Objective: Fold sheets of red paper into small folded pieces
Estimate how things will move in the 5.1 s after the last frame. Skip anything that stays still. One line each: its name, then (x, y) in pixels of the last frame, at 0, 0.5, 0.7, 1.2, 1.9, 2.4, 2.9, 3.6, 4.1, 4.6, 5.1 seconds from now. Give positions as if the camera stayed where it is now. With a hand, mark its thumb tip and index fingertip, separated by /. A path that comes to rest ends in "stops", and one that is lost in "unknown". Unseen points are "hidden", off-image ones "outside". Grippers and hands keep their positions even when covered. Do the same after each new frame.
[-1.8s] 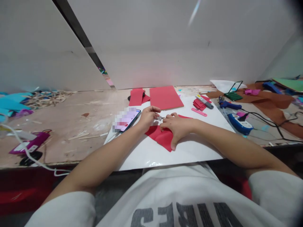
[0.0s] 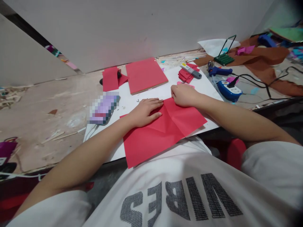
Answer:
creased red paper sheet: (159, 129) (158, 128) (157, 125) (161, 121) (135, 100) (144, 105) (159, 124) (159, 124) (156, 124) stops
left hand: (162, 113)/(165, 106) (161, 113)/(164, 104) (159, 110)/(161, 101) (167, 135)/(168, 107) (99, 79)/(120, 70) (147, 68)/(145, 68) (158, 98)/(157, 97) (164, 109)/(164, 100) (164, 109)/(163, 101) (164, 108)/(164, 105) (164, 108)/(165, 104)
right hand: (174, 94)/(172, 93) (175, 95)/(172, 94) (172, 89)/(168, 89) (169, 98)/(165, 88) (177, 127)/(148, 77) (163, 83)/(165, 66) (171, 91)/(168, 93) (173, 89)/(170, 91) (173, 90)/(171, 87) (179, 94)/(172, 88) (177, 95)/(172, 89)

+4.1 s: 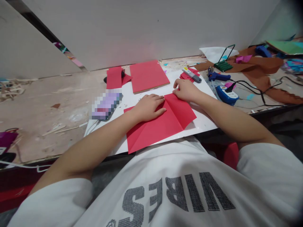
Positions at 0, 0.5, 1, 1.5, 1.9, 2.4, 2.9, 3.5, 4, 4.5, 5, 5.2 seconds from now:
creased red paper sheet: (156, 124) (156, 125) (155, 125) (152, 126) (153, 127) (153, 127) (151, 129) (150, 130) (150, 128) (150, 126) stops
red paper strip with a rough edge: hidden (182, 109) (185, 109) (186, 110) (186, 110) (186, 110) (185, 111) (186, 109) (186, 108) (188, 108) (192, 108) (191, 106)
left hand: (165, 109)/(164, 102) (165, 108)/(165, 105) (164, 108)/(166, 105) (166, 108)/(168, 110) (168, 114)/(169, 113) (169, 117)/(171, 115) (169, 117)/(170, 118) (171, 120)/(172, 119) (173, 122)/(176, 124) (170, 121)/(177, 125) (169, 123)/(178, 128) (171, 122)/(176, 125)
right hand: (174, 92)/(173, 89) (179, 96)/(174, 89) (178, 97)/(173, 91) (180, 100)/(175, 94) (180, 100)/(179, 98) (182, 103)/(182, 100) (183, 108)/(182, 100) (185, 109)/(184, 101) (188, 114)/(185, 103) (190, 116)/(188, 106) (194, 117)/(192, 109) (195, 116)/(192, 109)

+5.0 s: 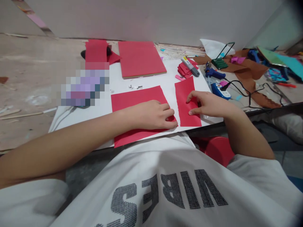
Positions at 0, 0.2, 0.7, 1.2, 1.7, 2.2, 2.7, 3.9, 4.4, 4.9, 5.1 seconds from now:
creased red paper sheet: (142, 117) (143, 117) (146, 110) (146, 106) (148, 107) (143, 107) (148, 93) (155, 68) (154, 67) (157, 67) (160, 73)
red paper strip with a rough edge: (187, 103) (187, 101) (121, 27) (108, 43) (100, 53) stops
left hand: (162, 117)/(171, 122) (165, 116)/(169, 119) (172, 130)/(174, 122) (163, 136)/(172, 126) (162, 133)/(171, 129) (162, 130)/(176, 122) (153, 85)/(154, 78) (140, 67)/(136, 76) (135, 65)/(133, 65) (132, 67)/(130, 66) (132, 69)/(132, 66)
right hand: (188, 112)/(186, 104) (189, 111)/(186, 104) (133, 50)/(131, 35) unknown

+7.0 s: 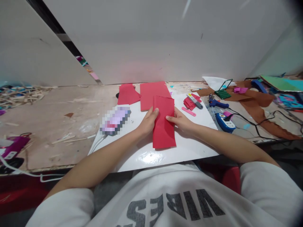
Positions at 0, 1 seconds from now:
left hand: (162, 107)/(163, 108) (153, 98)/(161, 109)
right hand: (162, 119)/(163, 110) (168, 114)/(172, 108)

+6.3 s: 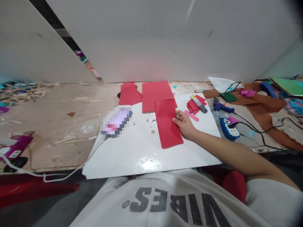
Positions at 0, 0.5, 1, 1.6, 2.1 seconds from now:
creased red paper sheet: (168, 123) (169, 126) (166, 125) (161, 117) (162, 123)
right hand: (169, 119)/(172, 115) (169, 119)/(171, 118) (169, 121)/(169, 116) (164, 117)/(171, 110) (164, 123)/(166, 116)

